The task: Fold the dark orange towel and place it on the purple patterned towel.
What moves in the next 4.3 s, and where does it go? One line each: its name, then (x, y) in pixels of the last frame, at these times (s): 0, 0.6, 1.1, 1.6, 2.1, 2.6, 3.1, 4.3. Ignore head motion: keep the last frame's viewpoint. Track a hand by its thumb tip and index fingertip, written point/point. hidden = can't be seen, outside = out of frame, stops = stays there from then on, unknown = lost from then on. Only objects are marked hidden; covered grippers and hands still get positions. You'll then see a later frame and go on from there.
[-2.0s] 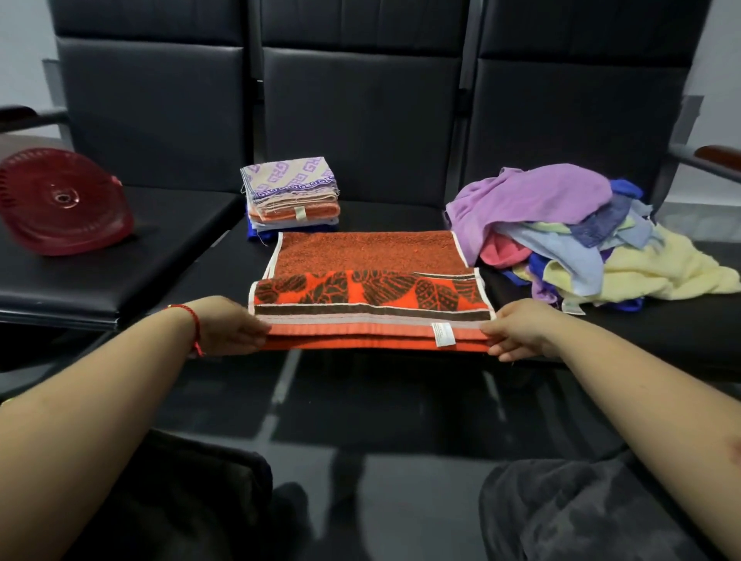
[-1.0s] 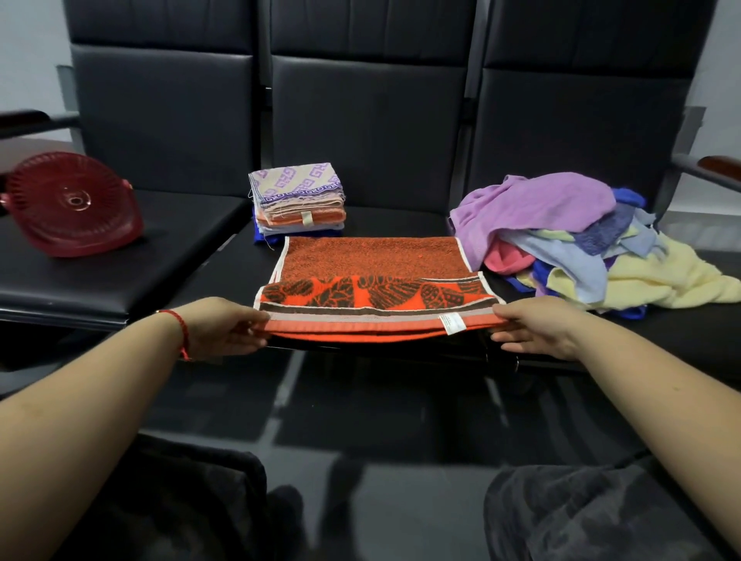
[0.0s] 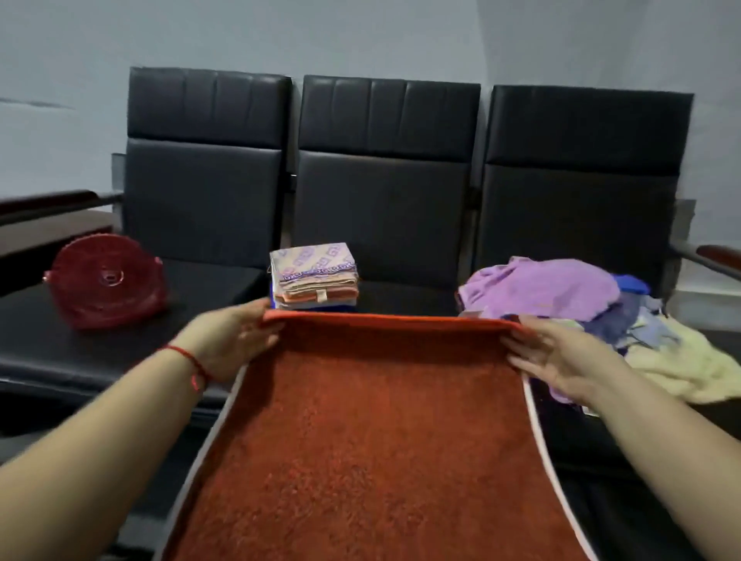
dark orange towel with leaf pattern: (382, 440) (376, 379) (373, 357) (373, 373) (373, 375) (370, 385) (317, 384) (326, 381)
left hand: (270, 313)/(286, 301) (290, 300)/(299, 286) (284, 296)/(293, 281) (270, 363)/(275, 368) (270, 401)/(260, 411) (282, 403)/(277, 414) (286, 389)/(289, 410) (280, 385)/(299, 361)
right hand: (516, 322)/(509, 315) (464, 301)/(461, 301) (464, 300)/(461, 298) (476, 388)/(476, 389) (465, 400)/(485, 412) (474, 343)/(482, 341) (281, 373)/(284, 378) (351, 385)/(380, 381)

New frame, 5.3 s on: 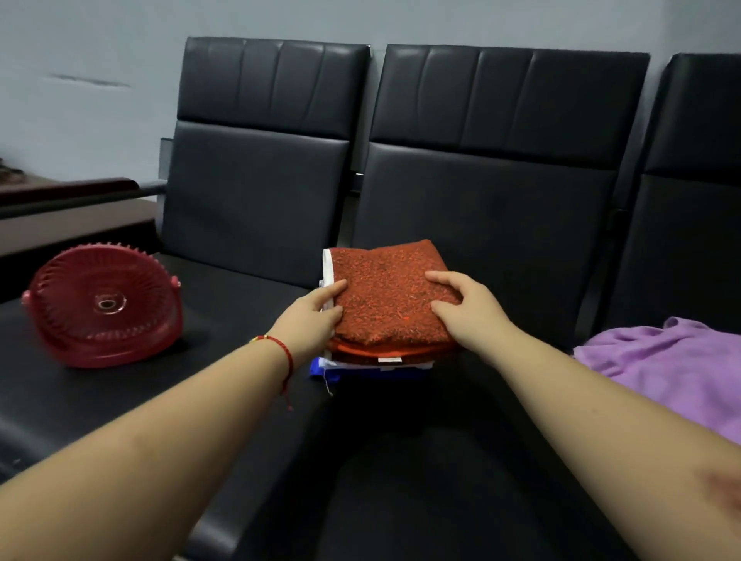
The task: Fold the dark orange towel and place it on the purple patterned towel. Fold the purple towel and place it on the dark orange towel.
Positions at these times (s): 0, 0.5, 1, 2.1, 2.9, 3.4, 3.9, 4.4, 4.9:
dark orange towel with leaf pattern: (388, 298) (385, 299) (382, 316) (385, 298) stops
plain purple towel: (677, 370) (677, 370) (677, 370) (682, 374) (673, 356) (604, 353) (515, 348) outside (446, 546)
left hand: (338, 305)/(346, 277) (372, 291)/(367, 262) (379, 296)/(364, 280) outside outside unknown
right hand: (434, 298)/(424, 268) (395, 290)/(396, 257) (386, 294)/(390, 280) outside outside outside outside outside outside

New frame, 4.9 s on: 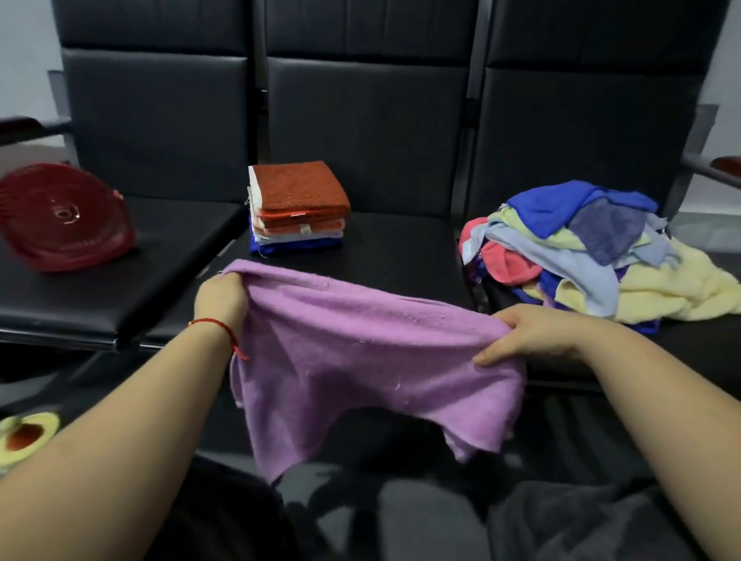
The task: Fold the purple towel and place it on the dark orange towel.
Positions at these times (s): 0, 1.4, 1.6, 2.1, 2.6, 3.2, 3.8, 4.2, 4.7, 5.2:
plain purple towel: (370, 353) (381, 339) (385, 329) (419, 369) (419, 362) (415, 374) (401, 390) (384, 345) (373, 343) (374, 380)
left hand: (227, 287)/(224, 282) (363, 234)/(397, 240) (352, 232)/(392, 236) (339, 300)/(310, 295) (309, 254)/(315, 273) (289, 286)/(282, 261) (262, 306)/(282, 273) (222, 212)/(216, 232) (88, 77)/(31, 145) (248, 256)/(264, 267)
right hand: (474, 368)/(470, 356) (435, 273)/(378, 329) (430, 270)/(401, 281) (499, 278)/(493, 273) (532, 281)/(525, 239) (538, 302)/(525, 285) (521, 330)/(508, 296) (570, 241)/(560, 252) (632, 143)/(618, 164) (497, 278)/(480, 287)

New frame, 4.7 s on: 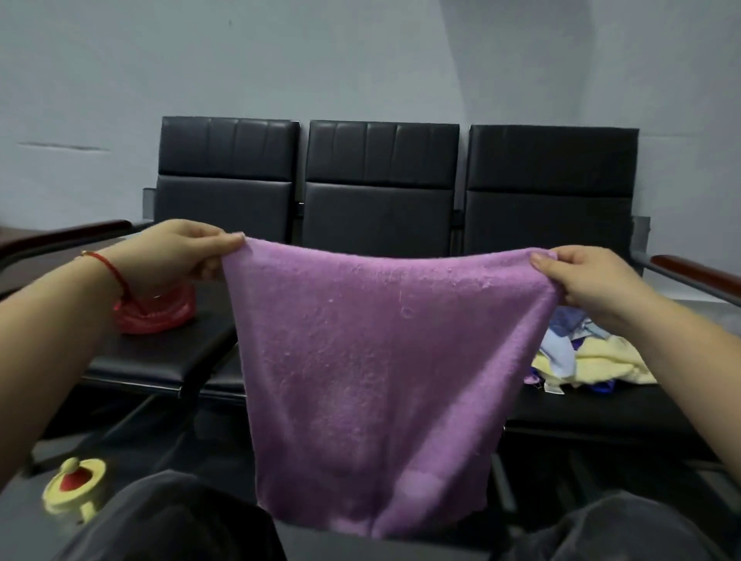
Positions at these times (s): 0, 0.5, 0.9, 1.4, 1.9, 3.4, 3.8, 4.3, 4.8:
plain purple towel: (382, 382) (381, 423) (379, 395) (378, 382) (382, 375) (378, 382) (375, 364) stops
left hand: (262, 235)/(227, 261) (294, 322)/(304, 331) (337, 349)/(318, 328) (336, 327)/(323, 330) (352, 360)/(329, 339) (299, 412)/(302, 410) (306, 360)/(316, 349) (285, 401)/(288, 397) (300, 416)/(284, 415)
right hand: (525, 259)/(520, 269) (473, 342)/(462, 350) (416, 356)/(430, 329) (410, 333)/(415, 340) (412, 365)/(427, 345) (470, 438)/(481, 427) (460, 365)/(455, 362) (459, 380)/(463, 376) (463, 392)/(467, 395)

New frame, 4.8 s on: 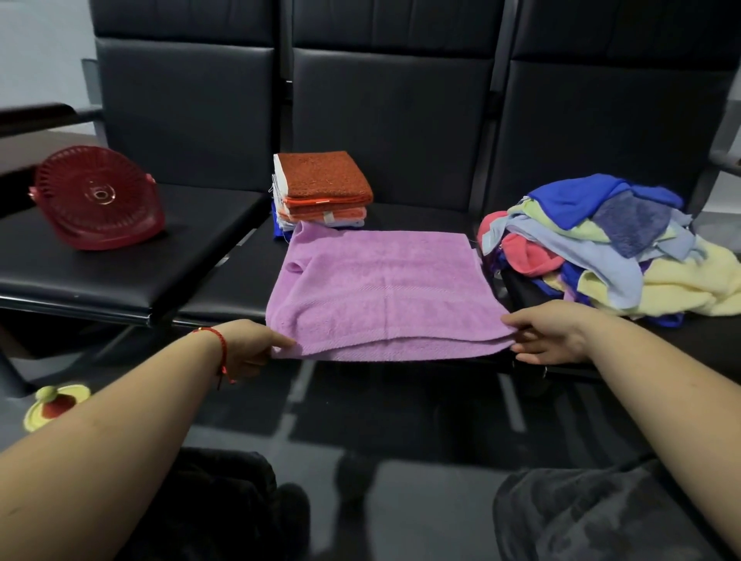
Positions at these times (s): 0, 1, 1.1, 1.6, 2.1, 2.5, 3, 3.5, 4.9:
plain purple towel: (389, 291) (402, 270) (406, 261) (430, 360) (432, 314) (420, 359) (405, 306) (393, 278) (395, 293)
left hand: (296, 352)/(278, 349) (270, 276)/(282, 271) (262, 233)/(276, 231) (263, 185)/(266, 167) (237, 155)/(253, 162) (264, 208)/(276, 213) (294, 203)/(306, 190) (301, 182)/(305, 176) (295, 313)/(281, 326)
right hand: (498, 325)/(504, 329) (544, 252)/(542, 255) (563, 215)/(563, 222) (625, 159)/(639, 159) (656, 174)/(665, 173) (596, 205)/(600, 203) (522, 216)/(514, 207) (485, 190)/(483, 183) (492, 313)/(502, 319)

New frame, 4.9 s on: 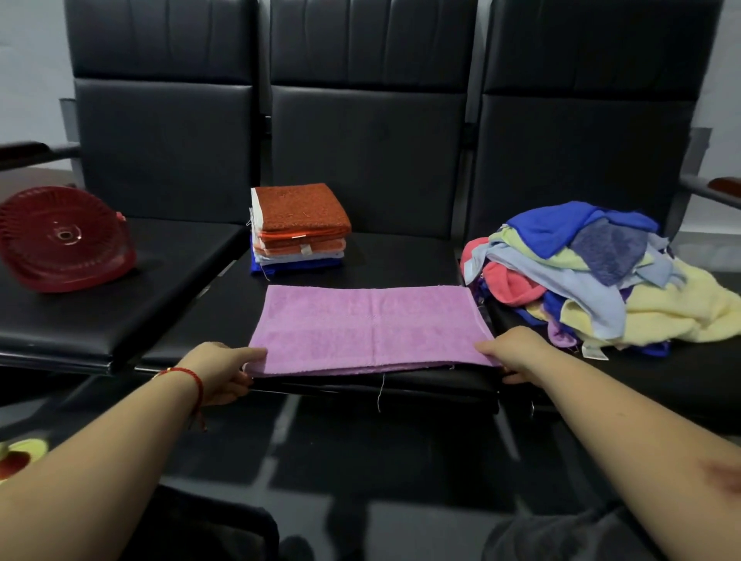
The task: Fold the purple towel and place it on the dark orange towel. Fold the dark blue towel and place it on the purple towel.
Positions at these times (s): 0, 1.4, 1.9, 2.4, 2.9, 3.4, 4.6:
plain purple towel: (373, 330) (306, 330) (309, 344) (307, 344) (311, 217) (297, 208) (311, 200)
left hand: (267, 356)/(252, 371) (243, 355)/(244, 357) (259, 362)/(245, 338) (261, 341)/(268, 324) (265, 213)/(266, 190) (264, 205)/(268, 195) (575, 244)/(568, 224)
right hand: (475, 348)/(487, 353) (332, 322)/(360, 307) (349, 341)/(350, 314) (341, 328)/(335, 299) (342, 206)/(341, 175) (323, 204)/(332, 205) (606, 241)/(590, 232)

